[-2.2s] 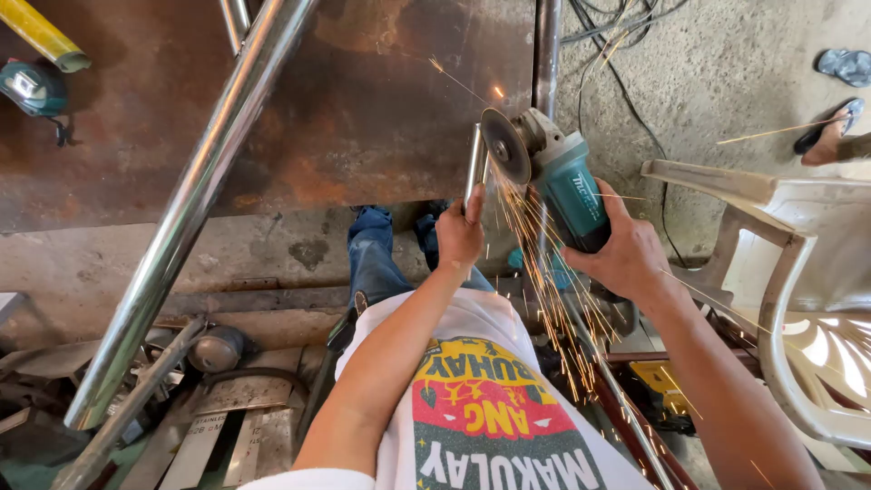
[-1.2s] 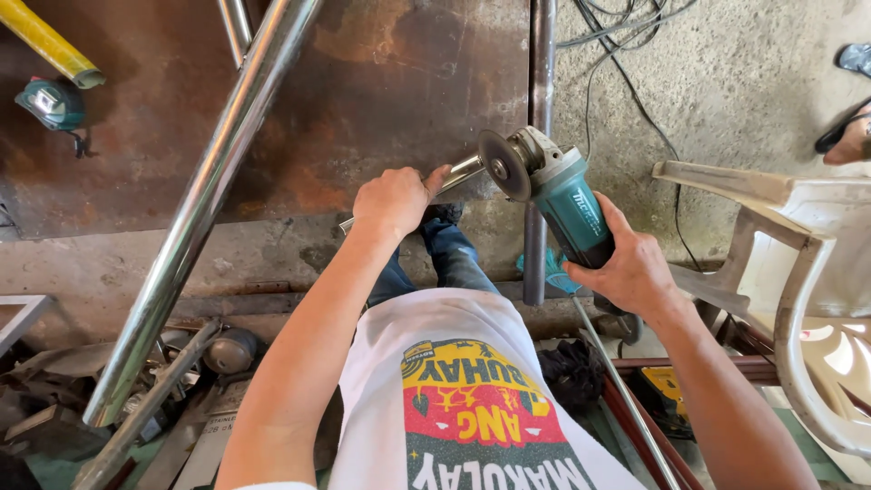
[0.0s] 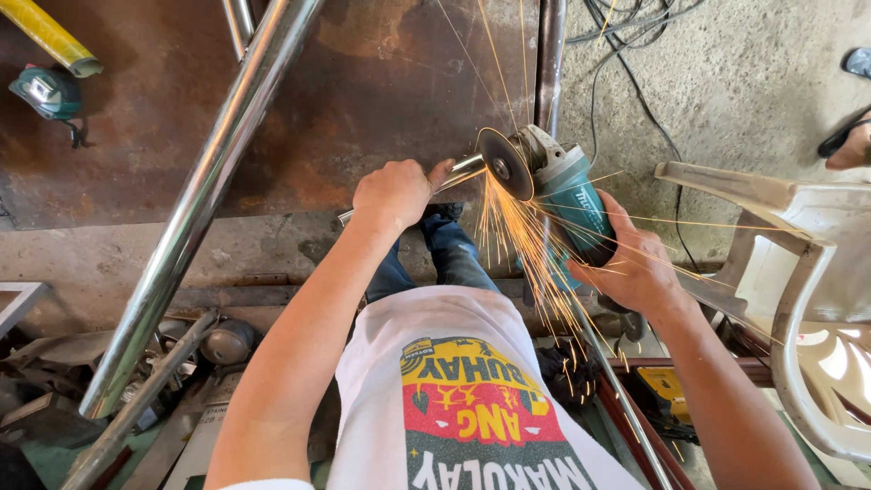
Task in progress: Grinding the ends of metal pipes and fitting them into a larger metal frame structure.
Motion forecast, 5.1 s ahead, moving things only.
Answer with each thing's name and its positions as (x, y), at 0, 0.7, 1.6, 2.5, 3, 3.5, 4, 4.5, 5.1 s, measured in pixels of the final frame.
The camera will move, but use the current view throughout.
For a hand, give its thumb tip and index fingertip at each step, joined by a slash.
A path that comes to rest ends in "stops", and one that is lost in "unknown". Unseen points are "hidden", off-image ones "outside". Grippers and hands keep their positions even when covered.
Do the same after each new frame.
teal angle grinder: (569, 201) (578, 186) (575, 184) (586, 183) stops
short notched steel pipe: (414, 188) (406, 138) (405, 126) (411, 115) stops
left hand: (453, 163)/(419, 193) (451, 160)/(414, 141) (455, 154)/(418, 134) (451, 155)/(409, 127) stops
right hand: (563, 267)/(593, 190) (569, 252)/(604, 175) (574, 251)/(600, 169) (595, 248)/(614, 168) stops

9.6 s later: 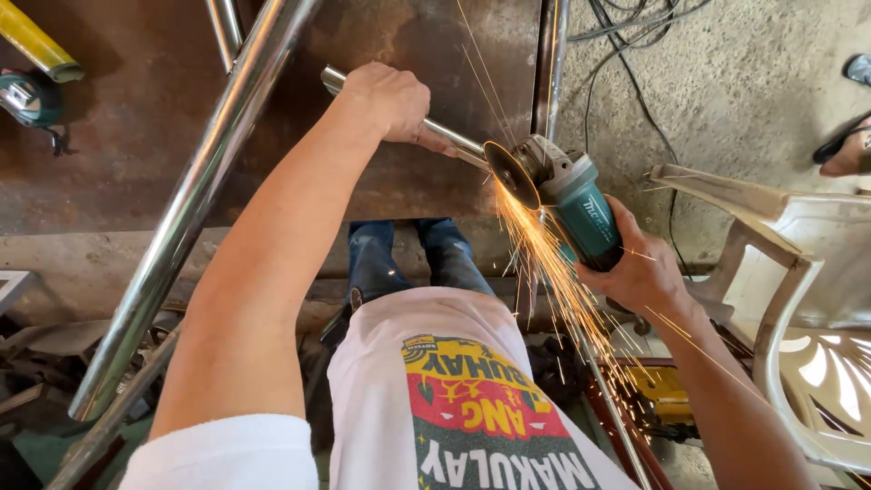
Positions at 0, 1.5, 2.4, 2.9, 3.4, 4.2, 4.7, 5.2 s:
teal angle grinder: (578, 208) (571, 202) (567, 216) (567, 217) (569, 219) (572, 229) (567, 233) (566, 235)
short notched steel pipe: (408, 118) (405, 121) (401, 167) (404, 171) (407, 178) (424, 214) (426, 221) (429, 228)
left hand: (448, 163)/(397, 129) (446, 167)/(396, 135) (455, 188)/(400, 168) (456, 192)/(405, 170) (427, 169)/(410, 173) (429, 206)/(422, 204) (430, 210)/(423, 205) (427, 216)/(424, 211)
right hand: (587, 270)/(609, 196) (577, 264)/(605, 190) (563, 279)/(597, 204) (560, 281)/(595, 205) (560, 284)/(592, 210) (558, 294)/(601, 222) (554, 294)/(593, 226) (552, 298)/(593, 228)

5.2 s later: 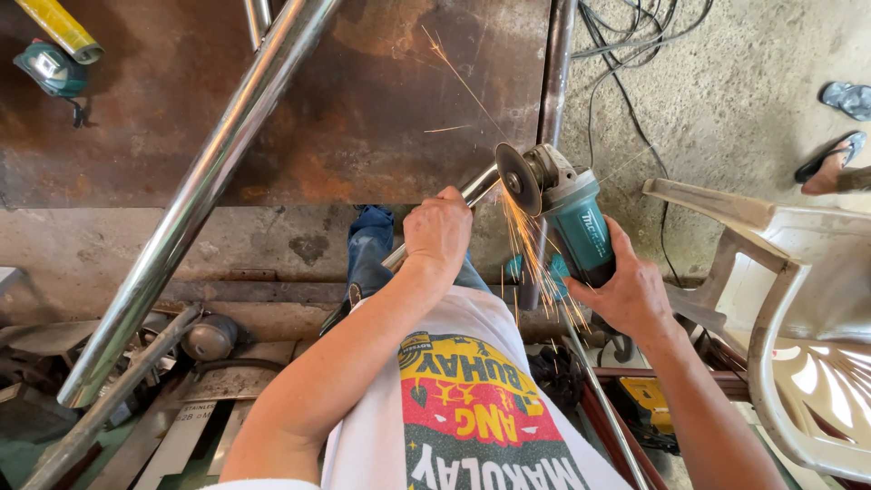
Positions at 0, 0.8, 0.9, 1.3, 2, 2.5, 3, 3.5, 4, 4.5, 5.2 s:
teal angle grinder: (576, 225) (582, 231) (578, 233) (577, 235) (572, 235) (608, 226) (590, 202) (588, 178) (540, 105) (512, 89) (458, 84)
short notched steel pipe: (442, 218) (468, 222) (469, 224) (472, 224) (481, 226) (415, 140) outside outside outside outside outside
left hand: (441, 206)/(438, 201) (467, 234)/(458, 227) (465, 233)/(458, 227) (463, 235)/(457, 225) (470, 238)/(462, 220) (429, 162)/(406, 153) outside outside outside outside outside
right hand: (563, 285)/(602, 218) (565, 291)/(609, 231) (563, 292)/(607, 231) (563, 291)/(606, 235) (551, 290)/(600, 238) (573, 277)/(625, 230) (572, 253)/(602, 226) (572, 230)/(608, 207) (542, 159)/(560, 121) (534, 127)/(521, 116) (475, 128)/(472, 75)

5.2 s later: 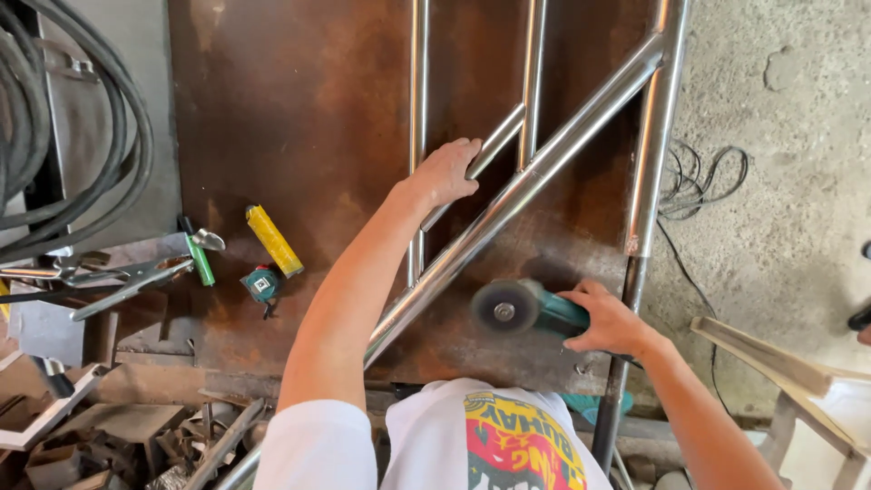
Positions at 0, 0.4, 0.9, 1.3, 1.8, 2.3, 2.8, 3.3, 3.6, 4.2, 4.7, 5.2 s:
short notched steel pipe: (472, 167) (471, 195) (470, 204) (469, 205) (474, 206) (476, 203) (479, 203) (475, 203) (474, 201) (478, 188) (479, 192) (473, 200)
left hand: (469, 185)/(475, 146) (474, 209)/(475, 170) (458, 222)/(475, 181) (457, 223)/(466, 197) (434, 261)/(422, 245) (431, 265)/(423, 240) (439, 259)/(427, 236) (433, 257)/(424, 237) (426, 259)/(419, 241) (507, 155)/(508, 148) (508, 149)/(513, 136) (456, 187)/(465, 180)
right hand: (563, 343)/(559, 295) (561, 343)/(549, 293) (560, 335)/(553, 284) (508, 223)/(473, 180) (515, 231)/(472, 181) (485, 206)/(464, 189) (492, 205)/(465, 189) (472, 223)/(468, 196) (464, 234)/(469, 199) (446, 226)/(473, 207) (451, 210)/(464, 214) (461, 201)/(467, 199)

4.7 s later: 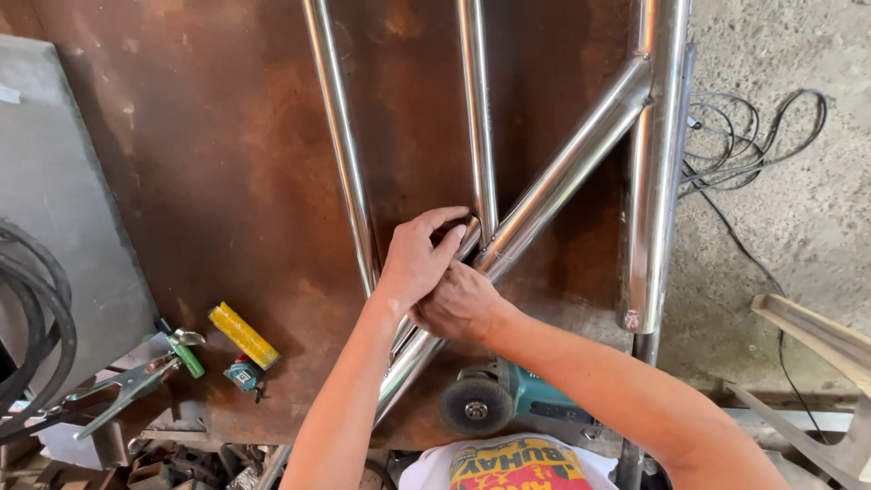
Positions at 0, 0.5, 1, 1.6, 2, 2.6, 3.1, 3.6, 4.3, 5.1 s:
left hand: (460, 232)/(467, 210) (410, 277)/(424, 259) (362, 300)/(358, 281) (402, 349)/(391, 319) (356, 344)/(360, 328) (375, 311)/(365, 296) (471, 211)/(478, 199) (455, 223)/(451, 191) (416, 303)/(414, 263) (441, 317)/(425, 266)
right hand: (408, 303)/(427, 298) (416, 295)/(426, 287) (415, 296)/(429, 288) (415, 322)/(416, 286) (411, 323)/(413, 288) (410, 309)/(420, 279) (402, 308)/(424, 287) (413, 315)/(421, 288) (418, 277)/(417, 255) (414, 268)/(412, 248)

